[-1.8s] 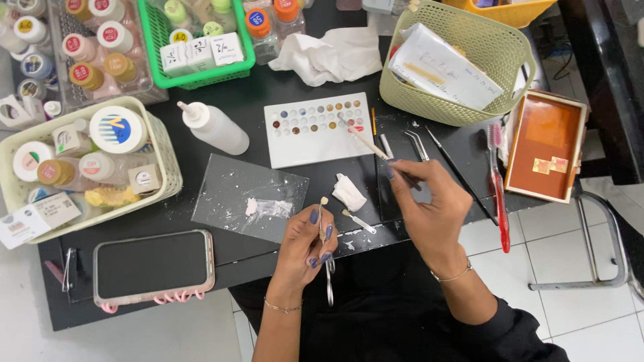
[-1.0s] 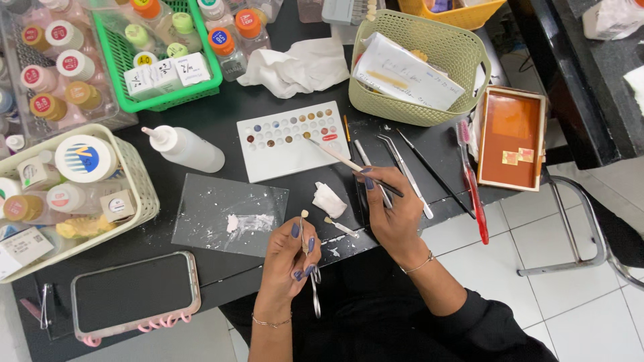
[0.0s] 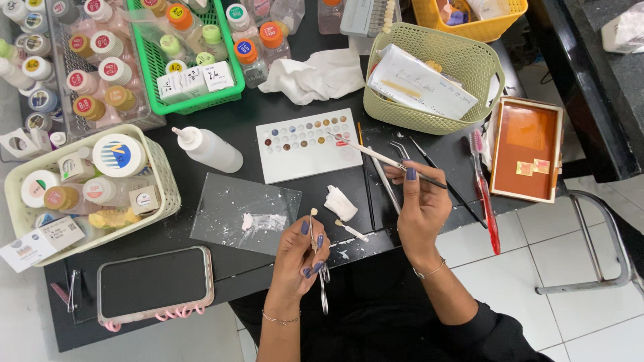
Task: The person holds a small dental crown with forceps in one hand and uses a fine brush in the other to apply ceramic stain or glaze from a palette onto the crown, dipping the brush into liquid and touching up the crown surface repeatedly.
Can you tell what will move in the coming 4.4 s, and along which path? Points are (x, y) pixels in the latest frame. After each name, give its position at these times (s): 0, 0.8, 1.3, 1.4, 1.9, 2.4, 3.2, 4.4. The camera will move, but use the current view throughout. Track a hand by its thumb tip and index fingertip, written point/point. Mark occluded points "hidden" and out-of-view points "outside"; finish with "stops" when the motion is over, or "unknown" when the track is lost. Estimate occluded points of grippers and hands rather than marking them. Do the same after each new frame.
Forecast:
fine brush with pale handle and black end: (390, 162) (377, 169) (379, 165) (377, 165) (372, 164) (361, 101) (363, 111) (355, 120)
right hand: (409, 172)/(408, 162) (385, 177)/(388, 169) (390, 176)/(390, 167) (386, 176)/(386, 166) (375, 172)/(376, 159) (348, 103)/(371, 114) (351, 118)/(357, 114) (342, 125)/(349, 125)

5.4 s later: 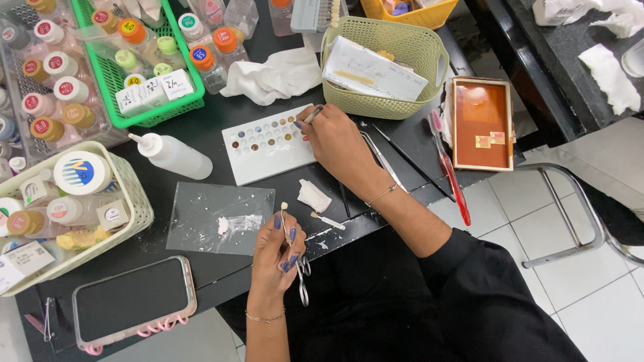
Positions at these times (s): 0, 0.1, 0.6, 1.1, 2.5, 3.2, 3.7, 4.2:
fine brush with pale handle and black end: (310, 118) (310, 116) (317, 110) (321, 113) (365, 141) (367, 156) (386, 224) (384, 231)
right hand: (302, 124)/(304, 123) (302, 125)/(305, 123) (306, 119)/(309, 116) (306, 121)/(312, 126) (337, 164)/(337, 165) (341, 170)/(337, 167) (355, 214)/(350, 206) (356, 221)/(353, 213)

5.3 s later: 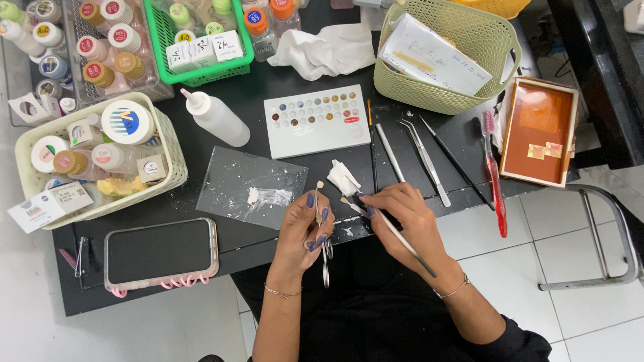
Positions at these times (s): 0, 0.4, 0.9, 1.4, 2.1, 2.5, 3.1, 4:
fine brush with pale handle and black end: (395, 232) (416, 198) (384, 152) (385, 140) (388, 234) (410, 230) (410, 231) (419, 236)
right hand: (376, 216)/(368, 202) (397, 187)/(398, 179) (372, 147)/(364, 123) (363, 126)/(364, 119) (382, 230)/(376, 214) (405, 232)/(399, 211) (400, 226)/(394, 214) (408, 232)/(403, 222)

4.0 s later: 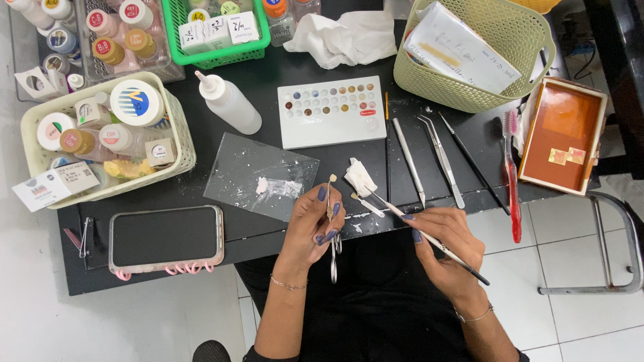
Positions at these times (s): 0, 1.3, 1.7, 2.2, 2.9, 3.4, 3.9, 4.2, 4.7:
fine brush with pale handle and black end: (427, 235) (430, 183) (407, 150) (406, 149) (413, 155) (427, 182) (426, 187) (421, 191) (467, 185)
metal forceps with small dental crown: (332, 228) (334, 226) (335, 226) (331, 227) (329, 227) (327, 227) (329, 222) (330, 151) (331, 210)
left hand: (320, 190)/(335, 210) (322, 187)/(337, 207) (323, 186)/(338, 207) (320, 187)/(334, 208) (315, 188)/(330, 208) (314, 189)/(327, 208) (316, 180)/(333, 201) (316, 110)/(332, 134) (353, 192)/(352, 214)
right hand: (416, 231)/(412, 220) (420, 177)/(432, 173) (397, 144)/(392, 126) (395, 143)/(391, 131) (408, 147)/(399, 142) (422, 180)/(410, 173) (422, 182)/(409, 177) (425, 188)/(411, 184) (447, 165)/(482, 173)

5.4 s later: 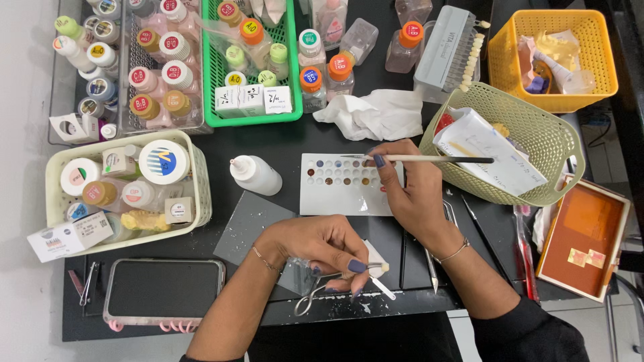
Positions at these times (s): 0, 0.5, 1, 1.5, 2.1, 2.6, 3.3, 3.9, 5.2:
fine brush with pale handle and black end: (415, 158) (421, 174) (407, 164) (396, 168) (399, 166) (398, 172) (420, 178) (403, 162) (371, 194)
metal forceps with small dental crown: (338, 279) (328, 287) (320, 283) (325, 290) (328, 291) (329, 291) (325, 290) stops
left hand: (359, 270)/(355, 290) (342, 284)/(345, 298) (343, 271)/(334, 289) (347, 281)/(336, 296) (351, 284)/(342, 300) (352, 283)/(344, 299) (346, 283)/(337, 298) stops
right hand: (379, 160)/(376, 154) (389, 164)/(388, 159) (383, 161)/(385, 154) (375, 165)/(374, 162) (377, 163)/(382, 161) (373, 166)/(382, 166) (389, 173)/(392, 178) (382, 159)/(390, 164) (358, 210)/(370, 214)

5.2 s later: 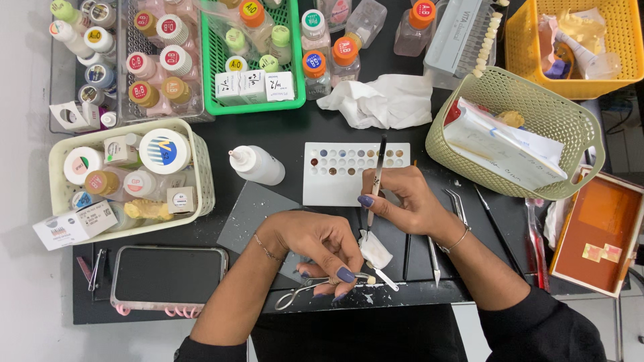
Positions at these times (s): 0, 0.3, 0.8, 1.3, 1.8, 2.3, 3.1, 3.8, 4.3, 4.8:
fine brush with pale handle and black end: (376, 184) (380, 189) (445, 155) (405, 155) (405, 177) (423, 152) (408, 155) stops
right hand: (362, 201)/(375, 204) (368, 203)/(377, 205) (435, 159)/(408, 161) (389, 149)/(393, 145) (401, 176)/(395, 196) (413, 147)/(403, 149) (389, 148)/(387, 150) (389, 149)/(388, 150) (391, 147)/(387, 151) (388, 152)/(386, 155)

